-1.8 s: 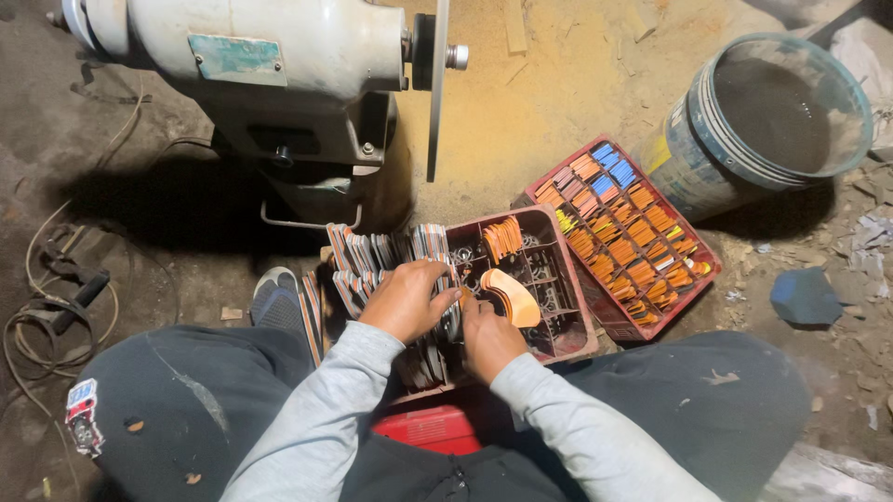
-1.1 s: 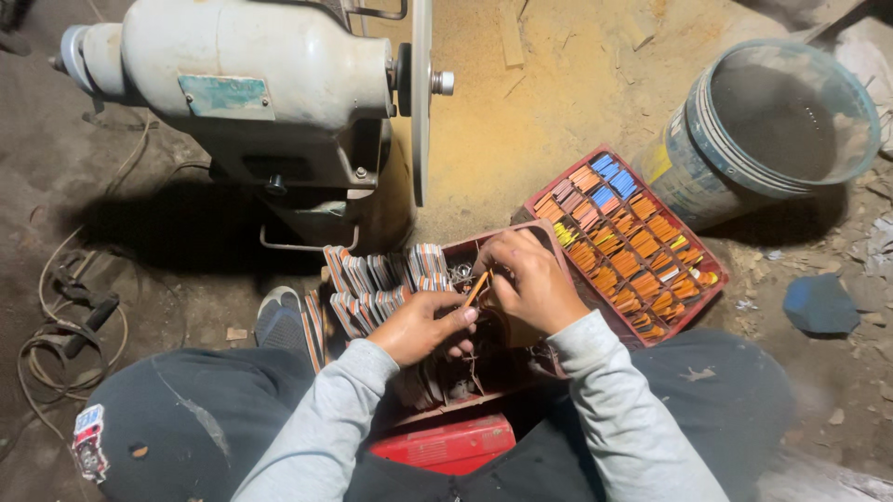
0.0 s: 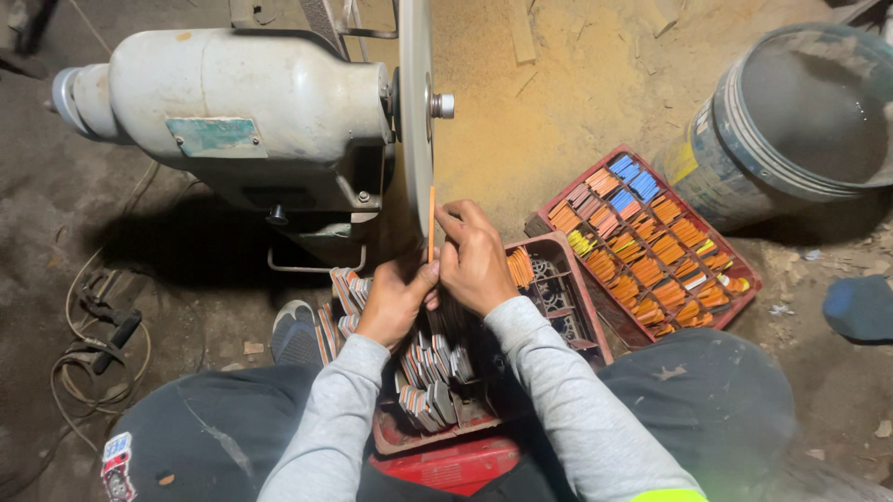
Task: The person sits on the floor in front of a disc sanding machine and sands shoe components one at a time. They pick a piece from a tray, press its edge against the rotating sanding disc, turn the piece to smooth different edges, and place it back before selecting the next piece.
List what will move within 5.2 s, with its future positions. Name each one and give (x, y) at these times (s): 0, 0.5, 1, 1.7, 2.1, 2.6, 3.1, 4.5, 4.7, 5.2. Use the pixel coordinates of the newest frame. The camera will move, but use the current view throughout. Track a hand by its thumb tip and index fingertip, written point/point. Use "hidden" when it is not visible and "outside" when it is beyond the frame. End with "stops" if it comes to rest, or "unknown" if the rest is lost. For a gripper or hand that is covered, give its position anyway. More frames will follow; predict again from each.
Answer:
curved orange shoe piece: (431, 227) (445, 239) (433, 219) (431, 246) (447, 241) (432, 208) (430, 244) (439, 276) (445, 286) (446, 249)
left hand: (439, 265)/(444, 261) (452, 281)/(453, 262) (441, 259)/(444, 255) (443, 286)/(453, 279) (454, 283)/(453, 269) (438, 246)/(442, 248) (435, 286)/(446, 278) (455, 324)/(453, 313) (476, 343)/(463, 324) (462, 288)/(450, 256)
right hand: (455, 244)/(438, 211) (463, 251)/(453, 230) (450, 241)/(437, 195) (448, 266)/(433, 231) (464, 252)/(450, 229) (448, 229)/(434, 180) (443, 266)/(433, 231) (456, 294)/(435, 270) (471, 300)/(459, 275) (476, 233)/(455, 224)

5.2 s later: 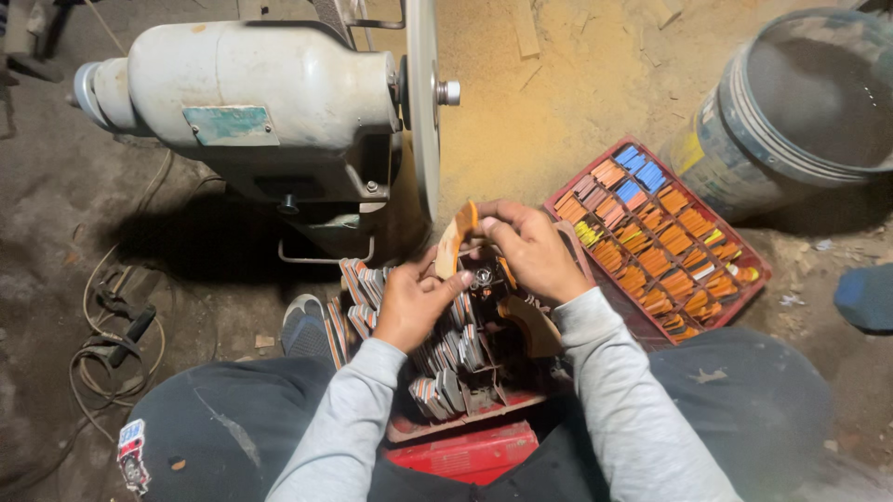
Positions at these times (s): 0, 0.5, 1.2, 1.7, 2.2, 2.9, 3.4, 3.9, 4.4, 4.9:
curved orange shoe piece: (453, 238) (439, 198) (450, 245) (441, 197) (435, 268) (524, 294) (530, 302) hidden hidden hidden
stack of curved orange shoe pieces: (533, 325) (533, 325) (533, 325) (533, 325) (533, 325) (533, 325) (533, 325) (519, 311) (518, 305) (458, 332)
left hand: (469, 277)/(457, 247) (452, 236)/(453, 232) (465, 283)/(453, 252) (451, 235)/(452, 237) (439, 306)/(404, 267) (484, 327)/(478, 310) (492, 328)/(480, 306) (505, 333)/(498, 312) (515, 323)/(499, 316) (454, 281)/(455, 268)
right hand: (482, 222)/(462, 214) (469, 218)/(444, 186) (477, 251)/(458, 244) (471, 218)/(446, 196) (473, 283)/(467, 283) (533, 294)/(531, 287) (542, 306)/(554, 285) (534, 311)/(541, 294) (517, 322)/(545, 306) (448, 353)/(471, 287)

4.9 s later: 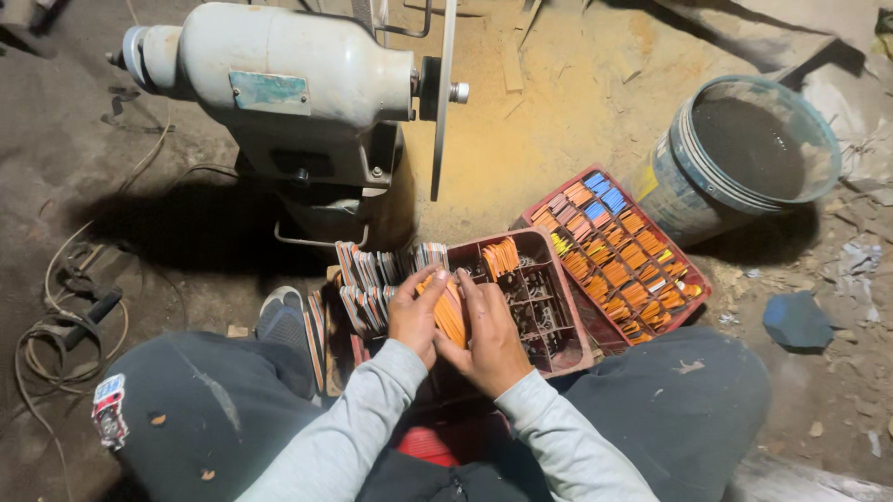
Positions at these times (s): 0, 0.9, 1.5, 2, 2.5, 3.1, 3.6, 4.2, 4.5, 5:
stack of curved orange shoe pieces: (448, 310) (455, 302) (435, 287) (487, 256) (538, 256) (522, 249) (520, 249) (530, 250) stops
stack of gray and orange shoe pieces: (422, 377) (422, 377) (422, 377) (422, 377) (422, 377) (422, 377) (422, 377) (413, 368) (411, 366) (396, 356)
left hand: (441, 273)/(442, 264) (432, 267)/(439, 259) (423, 265)/(417, 265) (428, 255)/(427, 254) (441, 266)/(451, 262) (369, 242)/(372, 231) (363, 292)/(362, 290) (439, 378)/(389, 374) (428, 374)/(390, 371) (401, 368)/(360, 353)
right hand: (435, 333)/(462, 271) (488, 287)/(470, 270) (447, 293)/(464, 258) (491, 282)/(513, 244) (541, 268)/(564, 251) (520, 255)/(537, 225) (515, 244)/(555, 214) (469, 377)/(479, 370) (459, 380)/(466, 370) (415, 422)/(414, 375)

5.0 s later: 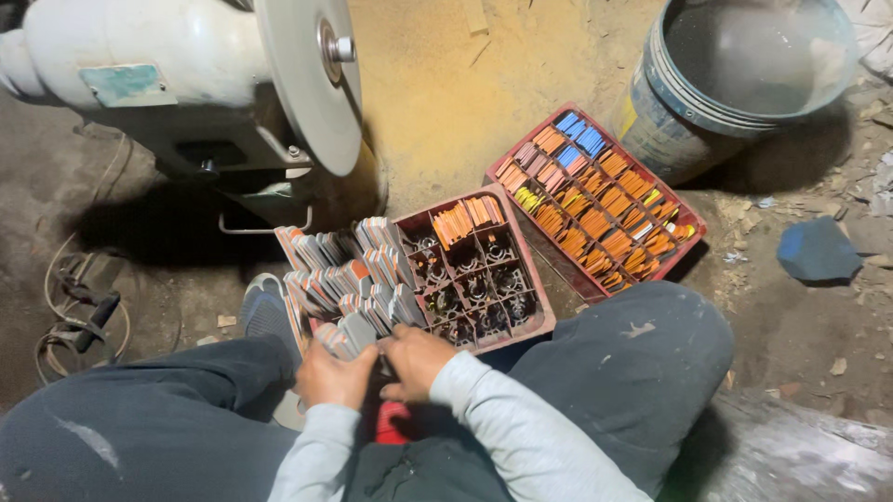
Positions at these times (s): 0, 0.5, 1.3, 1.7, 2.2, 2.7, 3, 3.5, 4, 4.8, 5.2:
stack of gray and orange shoe pieces: (350, 337) (335, 342) (356, 348) (352, 349) (360, 352) (381, 339) (450, 291) (438, 294) (430, 294) (440, 324) (440, 324)
curved gray shoe piece: hidden hidden hidden hidden hidden hidden hidden (441, 289) (435, 288) (423, 245) (406, 212)
left hand: (372, 345)/(332, 334) (341, 344)/(341, 343) (335, 286)/(352, 279) (354, 303)/(358, 281) (342, 292)/(362, 286) (369, 291)/(382, 266) (327, 268)/(343, 254) (361, 281)/(371, 273) (372, 292)/(378, 279) (415, 319)/(391, 257) (410, 272)/(395, 234)
right hand: (385, 398)/(385, 351) (354, 407)/(377, 367) (375, 419)/(380, 391) (353, 418)/(354, 388) (366, 425)/(376, 400) (398, 405)/(400, 368) (465, 342)/(481, 321) (449, 345)/(463, 312) (438, 338)/(451, 302) (427, 283)/(432, 237) (415, 243)/(415, 194)

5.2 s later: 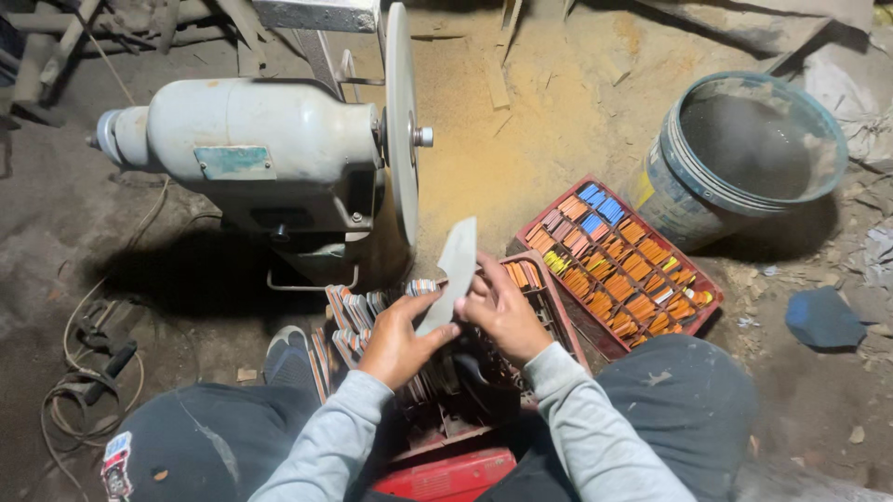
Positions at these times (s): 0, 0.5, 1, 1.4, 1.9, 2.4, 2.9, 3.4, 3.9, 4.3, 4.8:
curved gray shoe piece: (452, 275) (428, 233) (416, 225) (415, 239) (428, 262) (416, 236) (418, 289) (418, 231) (414, 241) (420, 290) (417, 225)
left hand: (455, 332)/(438, 294) (433, 288)/(435, 276) (424, 271)/(423, 277) (423, 293)/(425, 283) (432, 319)/(421, 292) (426, 292)/(426, 277) (426, 344)/(407, 313) (425, 295)/(424, 279) (420, 297)/(425, 293) (419, 346)/(406, 314) (421, 277)/(423, 271)
right hand: (463, 305)/(461, 257) (448, 251)/(434, 207) (434, 242)/(423, 194) (435, 259)/(420, 212) (454, 259)/(432, 234) (436, 249)/(419, 202) (445, 289)/(425, 272) (431, 251)/(421, 202) (427, 259)/(424, 213) (445, 292)/(428, 283) (430, 249)/(423, 192)

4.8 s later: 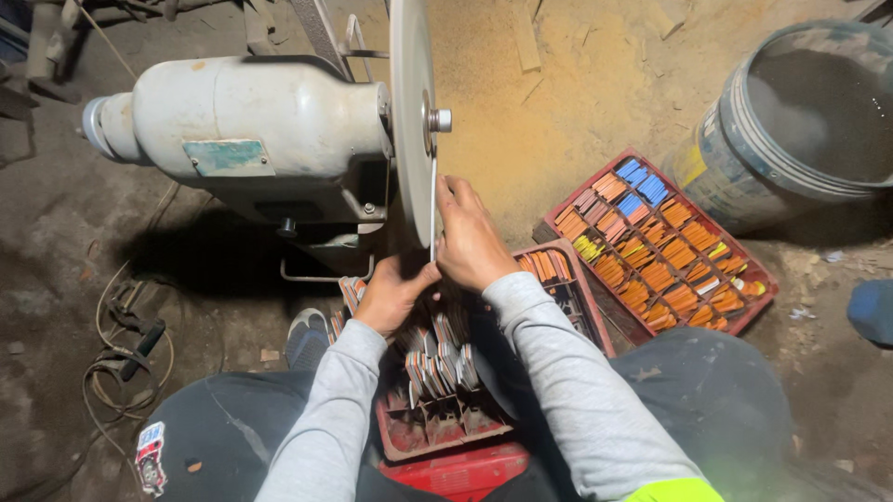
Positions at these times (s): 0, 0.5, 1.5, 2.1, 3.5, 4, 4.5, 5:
curved gray shoe piece: (434, 211) (432, 232) (436, 228) (434, 295) (431, 270) (446, 235) (434, 209) (438, 267)
left hand: (438, 268)/(441, 259) (436, 297)/(443, 279) (443, 289)/(446, 286) (412, 356)/(407, 316) (439, 339)/(445, 310) (449, 306)/(443, 275) (445, 265)/(442, 261) (447, 334)/(449, 311)
right hand: (448, 237)/(440, 175) (444, 263)/(440, 204) (450, 249)/(441, 195) (473, 312)/(440, 282) (440, 299)/(436, 246) (469, 254)/(444, 216) (453, 224)/(441, 176) (452, 289)/(432, 252)

